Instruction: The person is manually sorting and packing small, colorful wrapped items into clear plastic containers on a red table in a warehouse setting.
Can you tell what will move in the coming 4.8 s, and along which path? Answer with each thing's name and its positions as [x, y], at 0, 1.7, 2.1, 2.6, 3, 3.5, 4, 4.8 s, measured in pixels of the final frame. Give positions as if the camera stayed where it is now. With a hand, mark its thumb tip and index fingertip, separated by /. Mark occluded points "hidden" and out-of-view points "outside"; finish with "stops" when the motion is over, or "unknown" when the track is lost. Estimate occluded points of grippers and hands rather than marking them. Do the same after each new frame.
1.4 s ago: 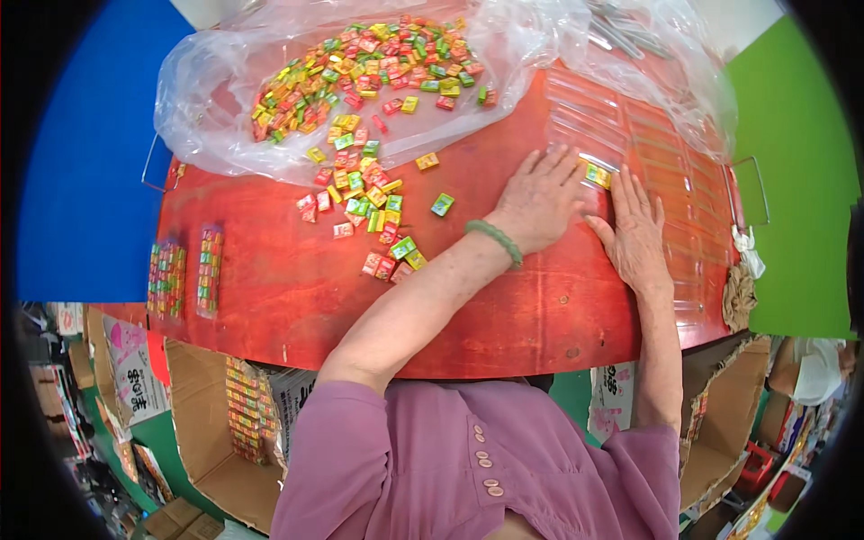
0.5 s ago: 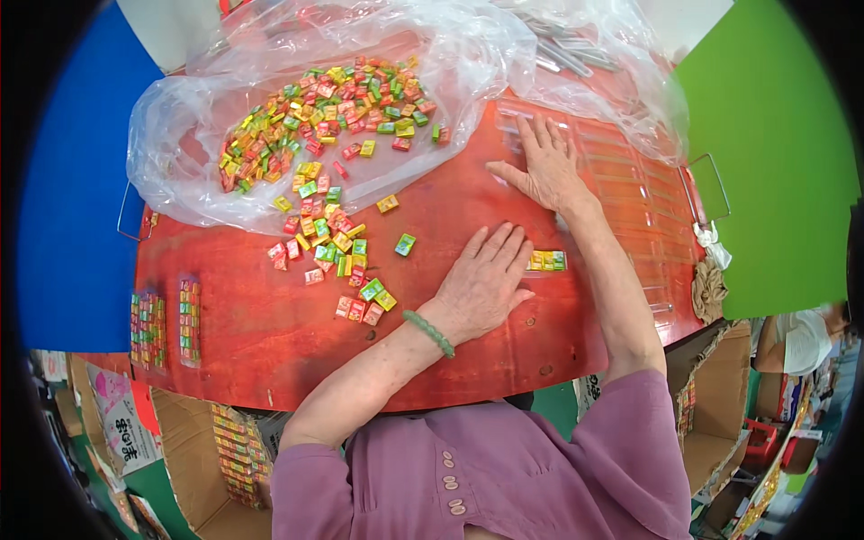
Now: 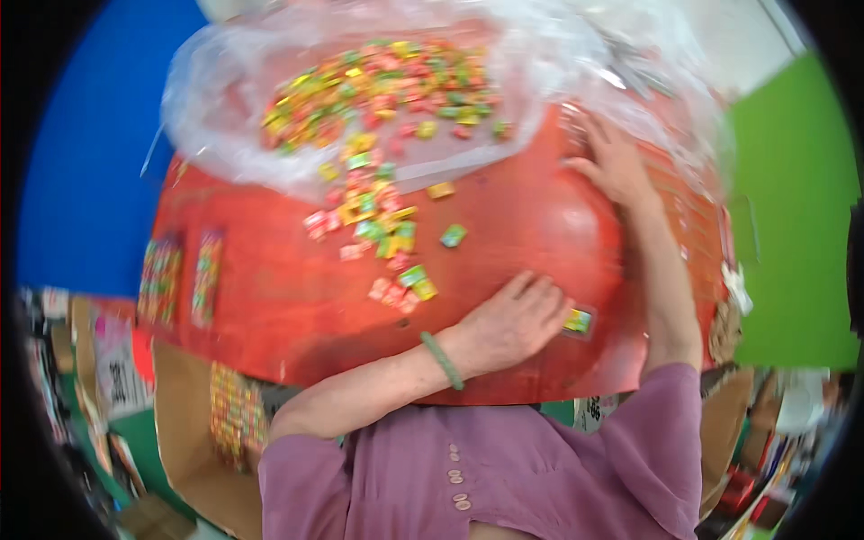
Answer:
clear tray filled with candies: [547, 315] [251, 299] [206, 267] [206, 262] [200, 273] [188, 275] [192, 285] [192, 285]
clear plastic tray: hidden hidden hidden hidden hidden [535, 282] [546, 269] [546, 269]
clear plastic tray: hidden hidden hidden hidden hidden [529, 250] [544, 222] [553, 221]
clear plastic tray: hidden hidden hidden hidden hidden [538, 221] [551, 195] [560, 195]
left hand: [542, 330]/[565, 299] [265, 303]/[245, 276] [211, 280]/[194, 258] [223, 283]/[194, 254] [215, 290]/[189, 262] [204, 287]/[180, 264] [430, 326]/[435, 273] [421, 334]/[422, 292]

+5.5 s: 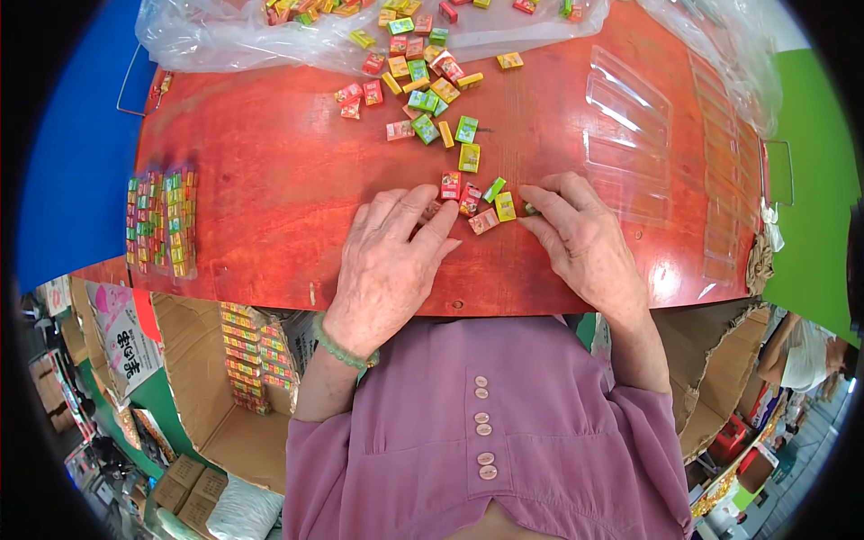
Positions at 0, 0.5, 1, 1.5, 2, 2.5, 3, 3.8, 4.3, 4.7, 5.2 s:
green wrapped candy: [531, 208] [529, 209] [515, 243] [514, 239] [513, 234] [512, 230] [499, 233] [476, 239] stops
yellow wrapped candy: [505, 207] [505, 207] [498, 232] [498, 218] [501, 233] [495, 229] [455, 246] stops
pink wrapped candy: [483, 221] [483, 221] [489, 220] [482, 210] [486, 232] [477, 233] [438, 248] stops
red wrapped candy: hidden [454, 225] [470, 233] [468, 234] [462, 237] [461, 237] [444, 241] [417, 249] stops
green wrapped candy: [494, 189] [494, 189] [494, 189] [494, 189] [494, 189] [494, 189] [494, 189] [508, 153] [498, 161] [507, 162] [525, 228]
yellow wrapped candy: [468, 158] [468, 158] [468, 158] [468, 158] [468, 158] [468, 158] [468, 158] [468, 158] [468, 158] [479, 155] [496, 234]
left hand: [443, 245]/[448, 205] [451, 247]/[441, 201] [457, 247]/[459, 208] [448, 248]/[465, 207] [452, 257]/[458, 211] [461, 254]/[464, 212] [428, 266]/[430, 229] [431, 267]/[423, 216] [436, 268]/[425, 222] stops
right hand: [532, 222]/[525, 191] [520, 225]/[508, 182] [495, 253]/[503, 214] [489, 231]/[494, 187] [496, 246]/[491, 210] [503, 254]/[489, 211] [459, 264]/[448, 227] [505, 162]/[506, 132] [482, 166]/[487, 132] [493, 166]/[497, 141] [516, 249]/[501, 208]

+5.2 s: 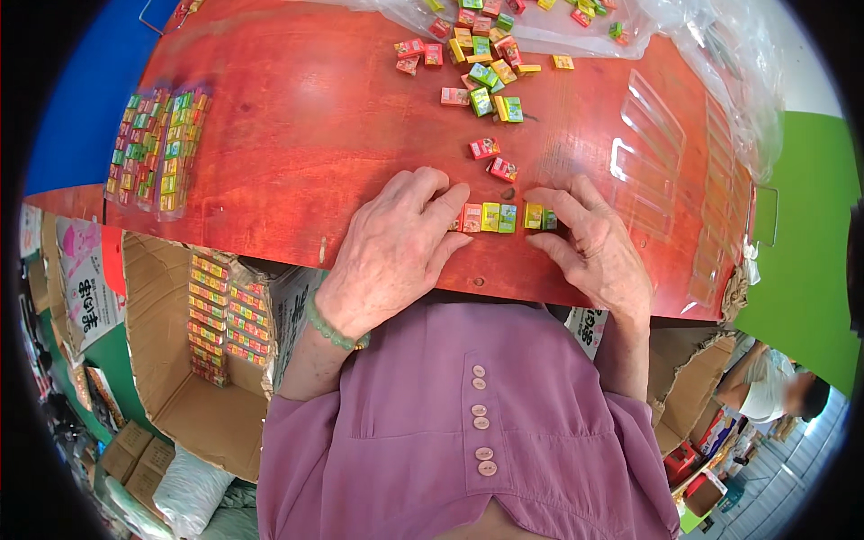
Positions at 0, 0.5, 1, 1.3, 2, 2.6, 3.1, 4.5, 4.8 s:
clear plastic tray: [641, 219] [641, 219] [641, 219] [641, 219] [639, 210] [622, 223] [508, 242] [271, 155] [278, 157]
green wrapped candy: [508, 219] [504, 218] [618, 229] [649, 216] [645, 215] [635, 228] [522, 236] [281, 143] [284, 140]
yellow wrapped candy: [490, 217] [488, 216] [606, 222] [639, 211] [636, 210] [625, 225] [510, 240] [271, 160] hidden
pink wrapped candy: [471, 217] [471, 217] [584, 209] [631, 208] [625, 207] hidden hidden [263, 176] hidden
red wrapped candy: [456, 220] hidden hidden hidden [610, 201] hidden hidden [254, 191] hidden
green wrapped candy: [549, 219] hidden hidden hidden [661, 219] [654, 230] [552, 227] [300, 110] [304, 109]
yellow wrapped candy: [533, 216] hidden hidden hidden [654, 218] [646, 230] [537, 232] [290, 127] [293, 126]
left hand: [459, 237]/[460, 193] [459, 234]/[469, 199] [571, 224]/[589, 198] [620, 217]/[625, 198] [592, 236]/[615, 199] [598, 250]/[615, 211] [489, 277]/[500, 237] [197, 170]/[172, 151] [313, 171]/[280, 132]
right hand: [536, 237]/[531, 195] [505, 240]/[503, 196] [607, 244]/[618, 207] [637, 231]/[646, 199] [631, 245]/[655, 221] [628, 258]/[639, 237] [551, 276]/[555, 248] [524, 262]/[523, 239] [520, 269]/[522, 241]

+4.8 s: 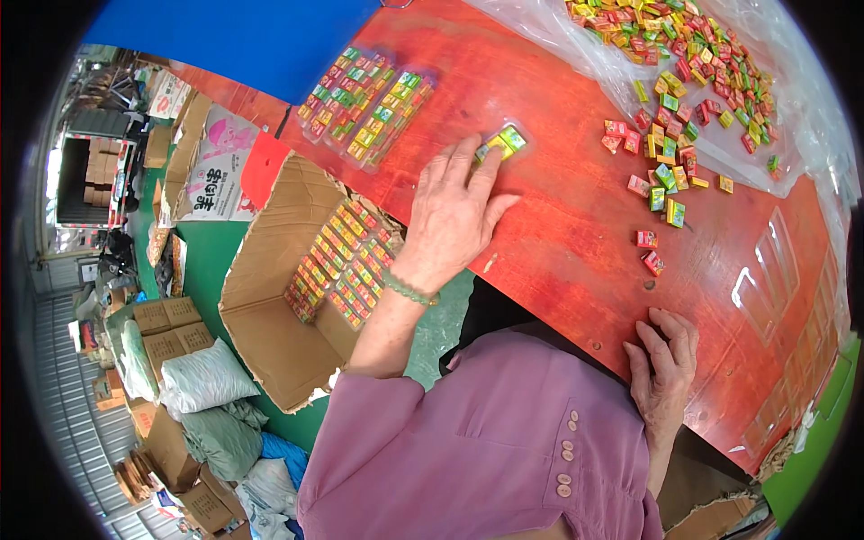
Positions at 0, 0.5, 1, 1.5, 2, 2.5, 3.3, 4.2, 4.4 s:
clear plastic tray: [475, 166] [400, 117] [390, 110] [393, 115] [389, 106] [380, 108] [369, 100] [379, 100] [379, 100]
green wrapped candy: [513, 138] [423, 92] [412, 81] [420, 84] [414, 79] hidden hidden hidden hidden
left hand: [505, 193]/[490, 149] [413, 136]/[406, 110] [401, 121]/[391, 94] [404, 125]/[400, 97] [411, 136]/[377, 88] [403, 137]/[355, 94] [381, 124]/[351, 90] [440, 125]/[423, 78] [587, 172]/[612, 130]
right hand: [628, 350]/[642, 327] [631, 348]/[644, 324] [637, 345]/[647, 322] [641, 344]/[650, 323] [635, 345]/[647, 322] [622, 355]/[637, 323] [619, 356]/[634, 321] [629, 355]/[647, 322] [693, 253]/[692, 212]

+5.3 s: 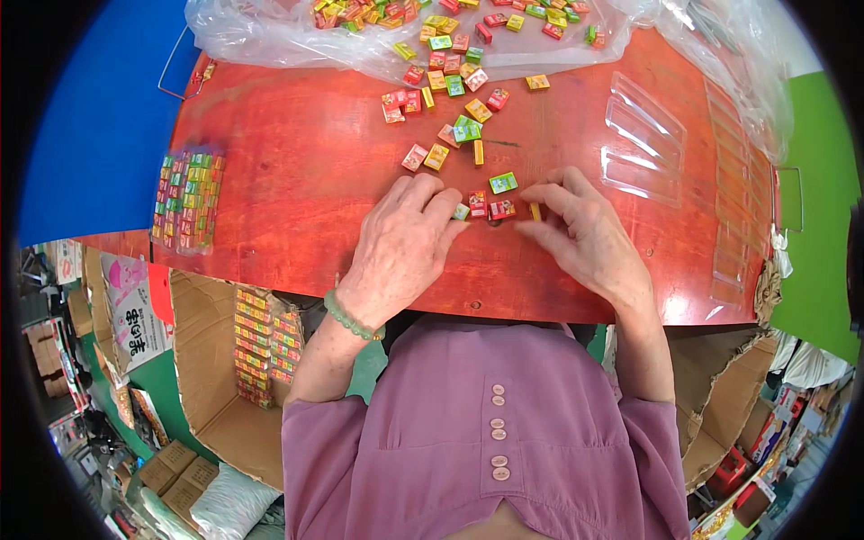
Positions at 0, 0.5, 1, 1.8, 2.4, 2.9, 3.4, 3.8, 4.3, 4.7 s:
red wrapped candy: [478, 204] [477, 220] [464, 229] [476, 226] [469, 219] [463, 213] [459, 216] hidden hidden hidden
red wrapped candy: [501, 209] [501, 209] [501, 209] [514, 213] [515, 173] [505, 190] [488, 217] [473, 238] [465, 229] [465, 229]
green wrapped candy: [504, 182] [504, 182] [504, 182] [504, 182] [504, 182] [488, 197] [474, 210] [461, 239] [453, 236] [455, 234]
orange-yellow wrapped candy: [535, 211] [537, 230] [548, 242] [531, 224] [532, 171] hidden hidden hidden [486, 228] [486, 228]
green wrapped candy: [460, 212] [454, 226] [447, 241] [448, 228] [448, 218] hidden hidden hidden hidden hidden
green wrapped candy: [467, 131] [467, 131] [467, 131] [467, 131] [467, 131] [467, 131] [467, 131] [467, 131] [467, 131] [500, 157]
orange-yellow wrapped candy: [478, 153] [478, 153] [478, 153] [478, 153] [478, 153] [478, 153] [478, 153] [478, 153] [478, 153] [511, 161]
left hand: [456, 228]/[456, 194] [476, 236]/[471, 206] [455, 257]/[444, 218] [475, 246]/[464, 208] [463, 242]/[466, 206] [464, 228]/[457, 195] [459, 230]/[454, 196] [448, 259]/[449, 223] [444, 257]/[440, 222] [444, 256]/[444, 218]
right hand: [531, 221]/[530, 197] [530, 245]/[540, 214] [552, 257]/[559, 228] [508, 229]/[523, 201] [526, 185]/[521, 161] [515, 209]/[509, 175] [489, 225]/[479, 192] [476, 256]/[470, 225] [481, 167]/[489, 122] [502, 170]/[499, 145]

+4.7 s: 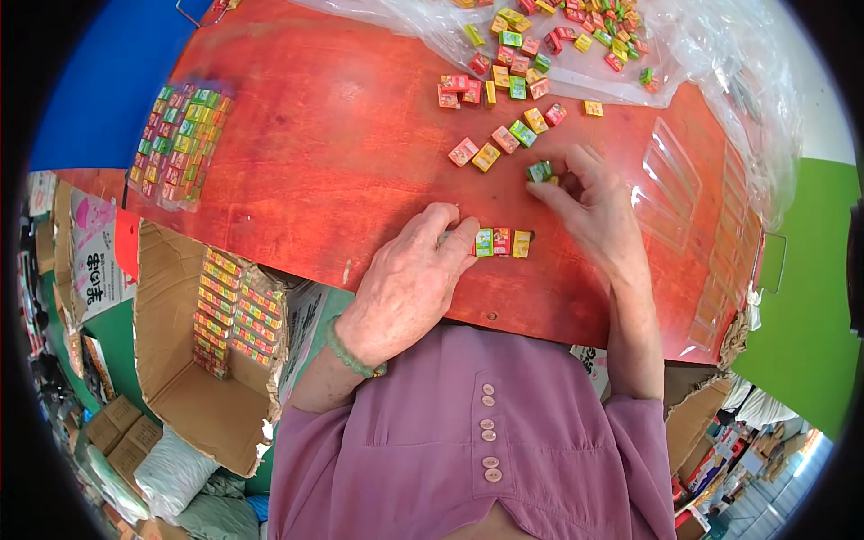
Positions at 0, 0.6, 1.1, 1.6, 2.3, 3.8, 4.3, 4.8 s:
clear plastic tray: [661, 223] [661, 223] [661, 223] [661, 223] [661, 223] [652, 218] [566, 245] [332, 184]
red wrapped candy: [502, 242] [502, 242] [502, 242] [501, 241] [592, 254] [663, 222] hidden hidden
green wrapped candy: [483, 242] [484, 241] [485, 240] [486, 243] [556, 246] [636, 210] hidden hidden
orange-yellow wrapped candy: [521, 243] [521, 243] [521, 243] [519, 243] [601, 258] [669, 226] [584, 249] [343, 172]
green wrapped candy: hidden hidden hidden [450, 233] [532, 232] [623, 199] hidden hidden
green wrapped candy: [540, 171] [547, 185] [549, 182] [536, 243] hidden [665, 226] [587, 246] [357, 157]
orange-yellow wrapped candy: [553, 180] [571, 206] [561, 196] [552, 245] hidden [678, 231] [604, 248] [371, 143]
right hand: [537, 185]/[539, 159] [565, 215]/[569, 192] [544, 197]/[558, 165] [542, 264]/[534, 224] [583, 271]/[596, 241] [644, 264]/[667, 234] [575, 297]/[595, 255] [538, 285]/[543, 246]

